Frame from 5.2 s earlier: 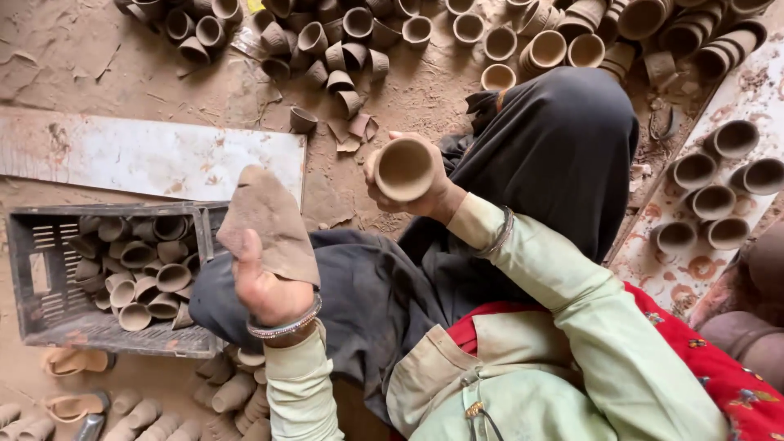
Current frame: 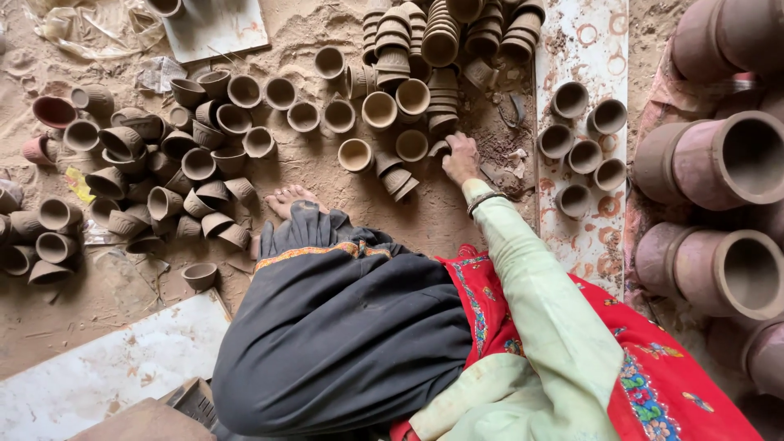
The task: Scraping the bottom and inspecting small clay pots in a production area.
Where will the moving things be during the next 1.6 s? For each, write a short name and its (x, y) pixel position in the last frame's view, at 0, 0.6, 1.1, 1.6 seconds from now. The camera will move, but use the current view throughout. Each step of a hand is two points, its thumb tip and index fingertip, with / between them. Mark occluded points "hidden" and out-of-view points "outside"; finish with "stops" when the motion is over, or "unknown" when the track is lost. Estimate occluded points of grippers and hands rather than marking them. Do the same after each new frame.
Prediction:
small clay pot: (441, 151) (437, 156) (397, 146) (108, 361)
right hand: (448, 156)/(447, 138) (440, 158)/(445, 144) (398, 157)/(397, 133) (130, 371)/(95, 357)

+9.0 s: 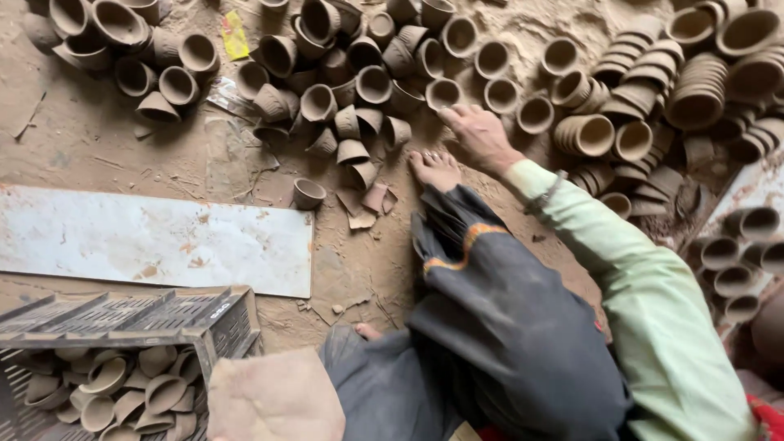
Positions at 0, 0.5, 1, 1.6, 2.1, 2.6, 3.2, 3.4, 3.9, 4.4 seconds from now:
sandpaper sheet: hidden hidden (246, 372) (265, 294) (270, 293) (276, 298) (269, 329) (267, 331) (269, 332) (282, 296)
small clay pot: (408, 98) (412, 118) (368, 168) (348, 244) (362, 232) (364, 254) (446, 155) (474, 153) stops
small ribbed clay pot: (396, 131) (396, 131) (396, 131) (396, 131) (396, 131) (396, 131) (396, 131) (396, 131) (395, 160) (375, 171)
right hand: (443, 140)/(444, 106) (435, 119)/(429, 123) (362, 148)/(348, 186) (350, 218)/(329, 247) (346, 228)/(347, 275) (347, 252)/(351, 290) (452, 171)/(459, 144) (424, 162)/(416, 142) (422, 180)/(417, 177) (405, 214)/(389, 208)

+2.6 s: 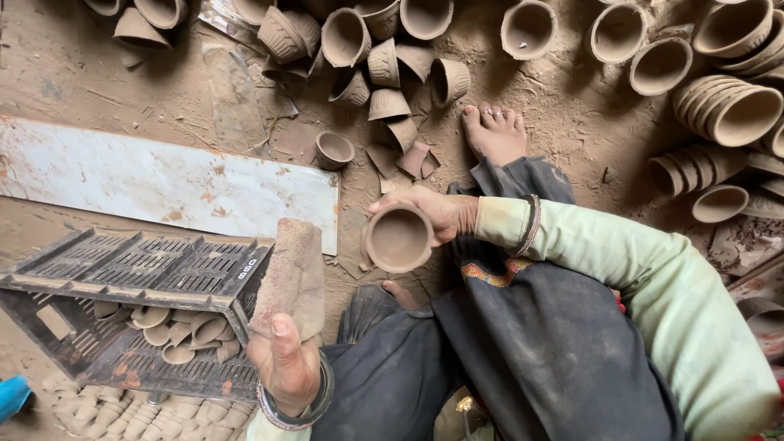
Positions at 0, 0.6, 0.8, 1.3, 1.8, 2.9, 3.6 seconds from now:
sandpaper sheet: (292, 279) (284, 297) (282, 295) (284, 296) (298, 276) (306, 275) (393, 282)
small clay pot: (398, 238) (524, 93) (565, 103) stops
small ribbed clay pot: (450, 81) (450, 81) (450, 81) (452, 94) (430, 155) (475, 185) (475, 213)
left hand: (280, 320)/(282, 266) (262, 344)/(260, 294) (258, 342)/(260, 298) (263, 343)/(268, 298) (277, 307)/(282, 255) (287, 302)/(294, 255) (374, 305)/(396, 258)
right hand: (375, 212)/(376, 257) (520, 102)/(541, 66) (487, 88)/(483, 57) (477, 106)/(471, 101) (452, 171)/(434, 162) (463, 154)/(448, 214) (468, 186)/(431, 208)

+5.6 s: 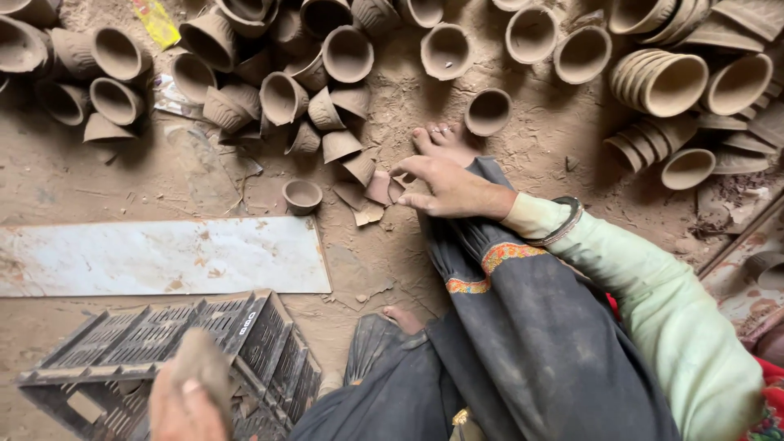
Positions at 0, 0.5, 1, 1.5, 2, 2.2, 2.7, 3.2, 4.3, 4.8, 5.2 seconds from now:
sandpaper sheet: (203, 367) (286, 331) (303, 337) (313, 324) (321, 318) (321, 316) (324, 312) (329, 311) (294, 302) (328, 280) (347, 269)
small chipped clay pot: (352, 100) (349, 98) (363, 115) (358, 180) (374, 177) (387, 210) (377, 210) (418, 182) (387, 222) (292, 236) (337, 248)
left hand: (195, 414)/(182, 391) (286, 362)/(279, 324) (303, 362)/(294, 329) (315, 351)/(310, 315) (319, 348)/(314, 310) (320, 347)/(314, 311) (325, 344)/(319, 311) (330, 345)/(324, 312) (289, 324)/(298, 272) (365, 315)/(356, 272) (385, 291)/(381, 255)
right hand: (402, 204)/(391, 175) (374, 128)/(368, 89) (391, 115)/(387, 95) (389, 183)/(368, 148) (403, 179)/(377, 151) (421, 215)/(374, 189) (407, 222)/(366, 189) (422, 130)/(403, 198) (414, 244)/(364, 199) (382, 192)/(360, 197) (331, 262)/(318, 254)

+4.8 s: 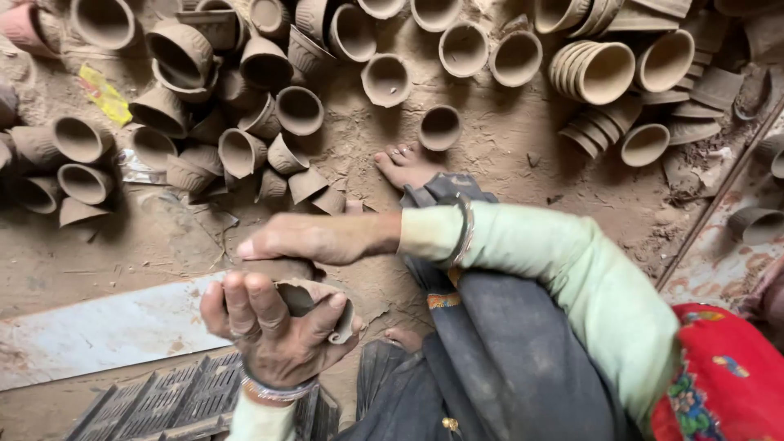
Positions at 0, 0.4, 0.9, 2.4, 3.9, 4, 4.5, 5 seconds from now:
sandpaper sheet: (312, 304) (332, 290) (295, 274) (274, 259) (281, 268) (330, 284) (319, 222) (282, 264)
small chipped clay pot: (279, 267) (330, 270) (333, 258) (342, 257) (309, 277) (348, 276) (331, 268) (362, 243)
left hand: (354, 331)/(335, 292) (374, 305)/(361, 272) (294, 272)/(251, 241) (285, 258)/(255, 225) (274, 262)/(280, 226) (303, 268)/(277, 234) (311, 228)/(315, 205) (247, 264)/(252, 222)
right hand: (365, 211)/(347, 218) (326, 285)/(314, 279) (318, 246)/(326, 239) (357, 201)/(365, 180) (302, 286)/(309, 267) (307, 267)/(310, 266) (336, 278)/(331, 256) (354, 204)/(344, 222)

